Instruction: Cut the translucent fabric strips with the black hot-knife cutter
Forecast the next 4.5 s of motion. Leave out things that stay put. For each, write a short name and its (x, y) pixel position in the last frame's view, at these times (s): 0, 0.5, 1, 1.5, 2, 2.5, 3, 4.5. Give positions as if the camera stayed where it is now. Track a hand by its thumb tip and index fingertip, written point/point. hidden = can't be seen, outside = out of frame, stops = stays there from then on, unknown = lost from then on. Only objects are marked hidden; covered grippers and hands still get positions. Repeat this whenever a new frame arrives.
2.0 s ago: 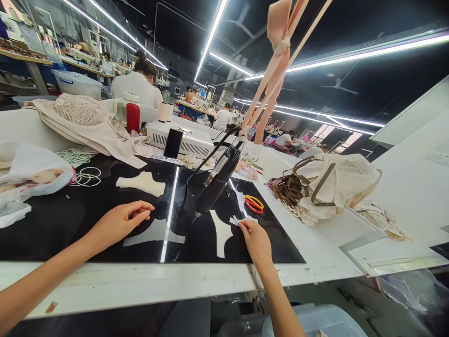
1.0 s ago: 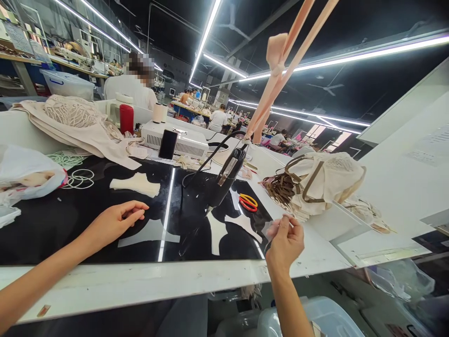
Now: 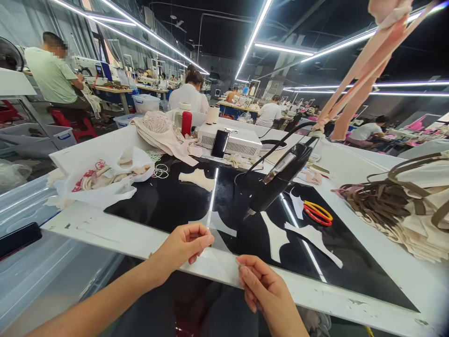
translucent fabric strip: (222, 262) (216, 271) (202, 291) (204, 301) (219, 276) (219, 232) (217, 222) (214, 223)
left hand: (218, 236)/(206, 246) (201, 245)/(188, 259) (184, 248)/(180, 262) (197, 280)/(188, 288) (211, 273)/(211, 285) (221, 224)/(216, 226) (212, 216)/(211, 217) (206, 219)/(202, 225)
right hand: (241, 262)/(236, 266) (236, 287)/(244, 314) (219, 316)/(229, 329) (236, 295)/(220, 277) (222, 260)/(217, 267) (221, 224)/(220, 235) (226, 221)/(222, 224) (223, 223)/(219, 225)

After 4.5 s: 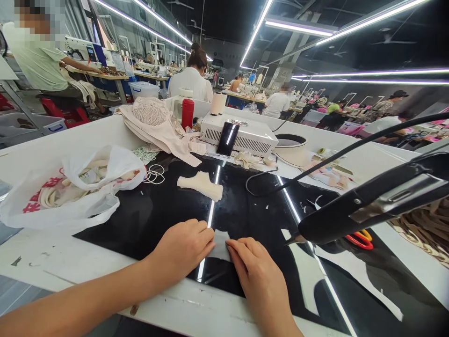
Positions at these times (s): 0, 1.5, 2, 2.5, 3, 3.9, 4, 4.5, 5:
black hot-knife cutter: (375, 200) (377, 199) (315, 189) (304, 188) (299, 189) (290, 188) (290, 188) (354, 215) (383, 239)
translucent fabric strip: (221, 245) hidden (234, 258) stops
right hand: (234, 246)/(228, 246) (343, 206)/(362, 177) (272, 199)/(293, 177) (266, 197)/(287, 180) (262, 197)/(284, 180) (257, 196)/(277, 179) (255, 194)/(275, 180) (311, 217)/(330, 198) (327, 237)/(346, 215)

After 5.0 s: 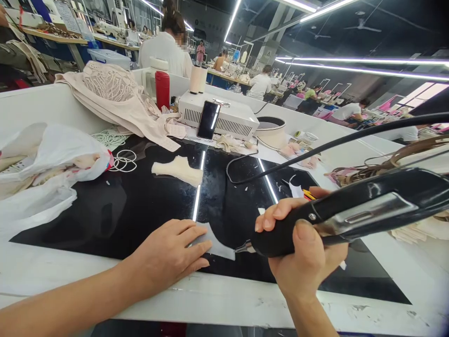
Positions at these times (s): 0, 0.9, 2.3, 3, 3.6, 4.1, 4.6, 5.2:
black hot-knife cutter: (347, 213) (350, 205) (242, 193) (239, 194) (257, 196) (285, 183) (262, 181) (263, 185)
translucent fabric strip: (212, 242) (209, 243) (183, 250) (181, 252) (186, 247) (199, 242) stops
left hand: (208, 259)/(211, 246) (196, 242)/(206, 231) (166, 260)/(174, 254) (161, 253)/(168, 253) (164, 253)/(174, 250) (183, 247)/(195, 237) (183, 264)/(203, 231) (184, 266)/(202, 232)
right hand: (295, 214)/(313, 191) (276, 219)/(295, 191) (194, 209)/(214, 183) (193, 209)/(213, 184) (213, 204)/(232, 179) (246, 188)/(263, 171) (229, 189)/(247, 172) (227, 195)/(242, 175)

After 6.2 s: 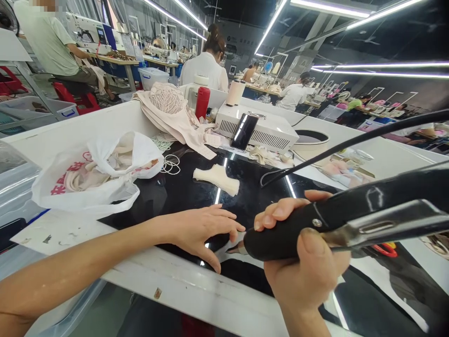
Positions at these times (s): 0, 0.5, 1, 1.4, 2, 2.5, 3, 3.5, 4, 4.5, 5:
black hot-knife cutter: (351, 217) (377, 213) (357, 203) (355, 204) (358, 213) (370, 240) (369, 240) (413, 240) (388, 241) (391, 225) (393, 243)
translucent fabric strip: (235, 250) (230, 233) (233, 239) (232, 241) (232, 239) (233, 242) (232, 241) (242, 241) (241, 248) (245, 247) (247, 247)
left hand: (220, 271)/(235, 248) (214, 223)/(212, 227) (239, 267)/(245, 230) (237, 271)/(244, 232) (236, 273)/(244, 232) (236, 274)/(244, 232) (236, 274)/(244, 232) (231, 240)/(234, 244) (232, 255)/(240, 256) (232, 264)/(244, 260) (228, 275)/(244, 263)
right hand: (300, 222)/(311, 196) (321, 212)/(340, 196) (301, 200)/(320, 188) (304, 203)/(322, 189) (301, 212)/(318, 197) (320, 237)/(333, 212) (312, 233)/(328, 212) (341, 229)/(363, 214) (319, 233)/(335, 212) (320, 219)/(344, 205) (323, 235)/(341, 216)

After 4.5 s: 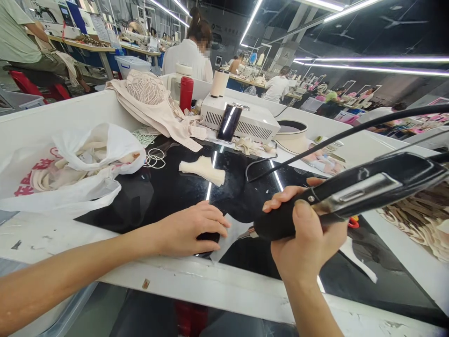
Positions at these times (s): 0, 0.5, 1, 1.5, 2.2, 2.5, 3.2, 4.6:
black hot-knife cutter: (344, 197) (344, 211) (342, 222) (378, 202) (369, 200) (368, 199) (367, 182) (367, 182)
translucent fabric strip: (231, 233) (233, 233) (233, 234) (232, 236) (232, 235) (232, 234) (223, 231) (202, 168)
left hand: (219, 250)/(230, 245) (215, 260)/(230, 247) (215, 260)/(231, 246) (222, 265)/(238, 248) (219, 265)/(236, 249) (219, 265)/(235, 249) (217, 227)/(219, 228) (198, 162)/(197, 164)
right hand: (291, 198)/(310, 184) (291, 211)/(307, 193) (287, 224)/(301, 201) (323, 200)/(344, 188) (315, 196)/(336, 186) (319, 195)/(340, 185) (321, 223)/(343, 218) (207, 171)/(205, 170)

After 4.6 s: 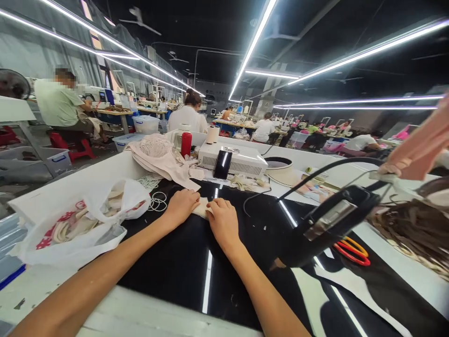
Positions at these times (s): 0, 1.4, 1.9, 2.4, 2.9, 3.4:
translucent fabric strip: hidden (377, 292) (377, 292) (338, 241) outside (308, 336)
left hand: (198, 201)/(196, 203) (290, 309)/(293, 299) (286, 312)/(295, 301) (291, 314)/(297, 304) (303, 289)/(305, 299) (301, 312)/(291, 308)
right hand: (206, 210)/(205, 209) (310, 304)/(302, 305) (317, 283)/(312, 283) (357, 248)/(338, 243) outside/(368, 329) (333, 335)/(308, 307)

